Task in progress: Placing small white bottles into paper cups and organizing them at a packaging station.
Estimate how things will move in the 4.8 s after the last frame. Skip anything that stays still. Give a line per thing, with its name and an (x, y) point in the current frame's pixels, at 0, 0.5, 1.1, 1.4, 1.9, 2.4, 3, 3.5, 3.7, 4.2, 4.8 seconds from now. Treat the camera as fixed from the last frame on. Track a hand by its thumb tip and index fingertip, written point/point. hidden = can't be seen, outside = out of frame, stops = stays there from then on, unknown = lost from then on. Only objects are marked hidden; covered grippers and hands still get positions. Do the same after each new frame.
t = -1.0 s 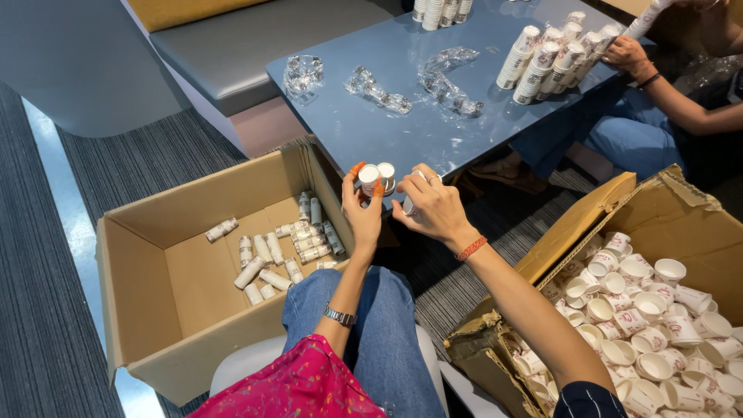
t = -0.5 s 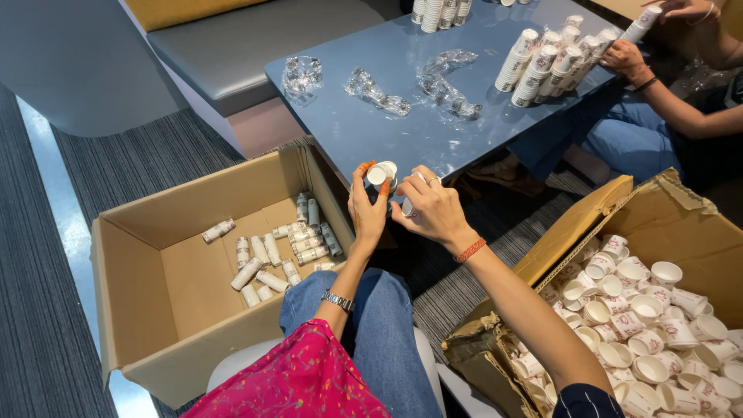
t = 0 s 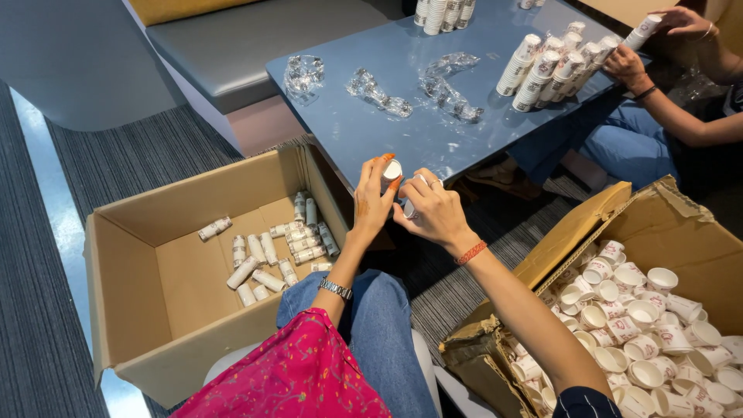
white printed paper cup: (410, 209) (411, 208) (409, 207) (406, 207) (400, 205) (372, 164) (378, 166) (392, 170) (393, 169) (391, 172) hidden
white printed paper cup: hidden hidden hidden hidden hidden hidden (420, 178) (414, 180) (414, 181) (416, 175) (403, 176)
left hand: (400, 176)/(390, 154) (398, 179)/(392, 160) (388, 197)/(375, 183) (412, 218)/(405, 196) (406, 212)/(401, 194) (383, 170)/(363, 151) (391, 173)/(369, 150) (401, 179)/(386, 162) (405, 177)/(388, 160) (396, 186)/(386, 148) (384, 191)/(385, 161)
right hand: (397, 204)/(406, 196) (398, 203)/(408, 195) (397, 203)/(403, 189) (392, 208)/(399, 186) (390, 211)/(398, 186) (404, 194)/(402, 184) (414, 182)/(420, 163) (410, 186)/(414, 168) (413, 185)/(415, 167) (415, 185)/(419, 162) (413, 192)/(420, 164)

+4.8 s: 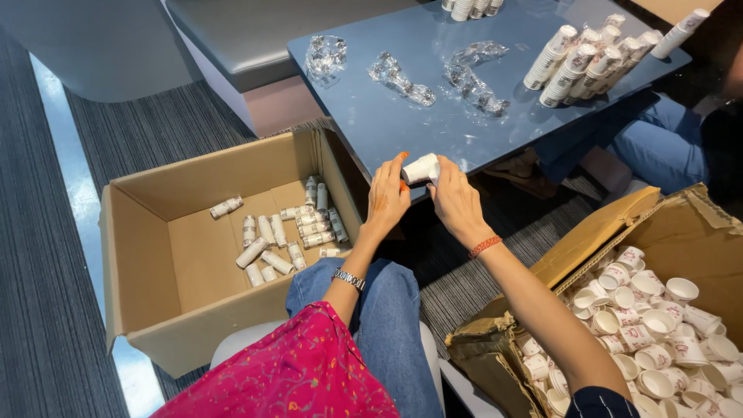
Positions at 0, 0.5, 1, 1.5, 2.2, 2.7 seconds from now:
white printed paper cup: hidden (430, 185) (430, 175) (429, 162) (415, 171) (415, 171)
left hand: (400, 184)/(403, 153) (414, 190)/(411, 148) (413, 167)/(402, 170) (403, 170)/(401, 165) (426, 191)/(400, 153) (422, 194)/(397, 154)
right hand: (429, 187)/(439, 157) (429, 198)/(426, 159) (427, 189)/(436, 159) (426, 171)/(445, 141) (449, 179)/(459, 144) (626, 314)/(680, 306)

